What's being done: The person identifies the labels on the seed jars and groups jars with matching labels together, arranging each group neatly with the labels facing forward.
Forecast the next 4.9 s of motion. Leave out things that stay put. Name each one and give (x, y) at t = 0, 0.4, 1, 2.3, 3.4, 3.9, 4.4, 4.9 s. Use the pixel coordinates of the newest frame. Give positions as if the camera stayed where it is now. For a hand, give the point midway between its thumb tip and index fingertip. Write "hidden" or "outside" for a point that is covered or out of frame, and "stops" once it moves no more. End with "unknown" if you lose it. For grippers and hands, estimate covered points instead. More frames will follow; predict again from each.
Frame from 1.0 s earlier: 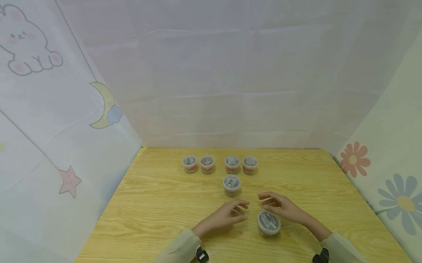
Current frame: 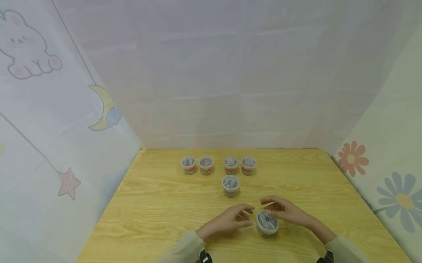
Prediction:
clear seed jar with purple label: (267, 223) (267, 223) (267, 222) (265, 221) (259, 209) (258, 205) (257, 203) (252, 199)
left hand: (258, 217) (260, 219) (263, 221) (261, 217) (258, 205) (258, 205) (258, 202) (253, 197)
right hand: (270, 207) (271, 210) (271, 216) (270, 217) (265, 206) (263, 202) (264, 199) (261, 195)

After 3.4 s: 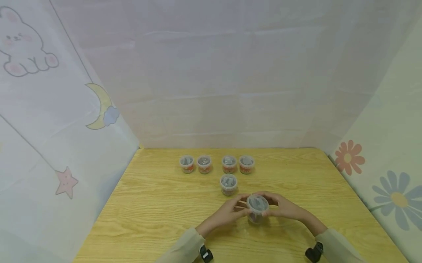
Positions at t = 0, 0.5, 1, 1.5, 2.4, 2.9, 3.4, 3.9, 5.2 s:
clear seed jar with purple label: (257, 207) (255, 204) (255, 201) (250, 198) (243, 193) (240, 192) (238, 191) stops
left hand: (256, 204) (256, 203) (256, 201) (251, 196) (244, 191) (240, 191) (237, 189) (234, 186) (234, 185)
right hand: (263, 204) (261, 201) (262, 197) (259, 194) (252, 192) (249, 189) (247, 188) (244, 185) (246, 184)

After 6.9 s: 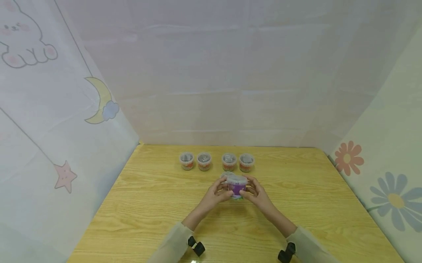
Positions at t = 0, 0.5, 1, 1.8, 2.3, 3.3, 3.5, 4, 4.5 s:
clear seed jar with purple label: (237, 187) (236, 188) (236, 187) (237, 188) (237, 187) (244, 183) (245, 181) (247, 178) (249, 178)
left hand: (232, 185) (233, 185) (233, 185) (232, 185) (235, 185) (240, 180) (242, 178) (245, 176) (247, 177)
right hand: (247, 184) (247, 184) (246, 185) (248, 185) (250, 185) (257, 180) (258, 178) (260, 175) (262, 176)

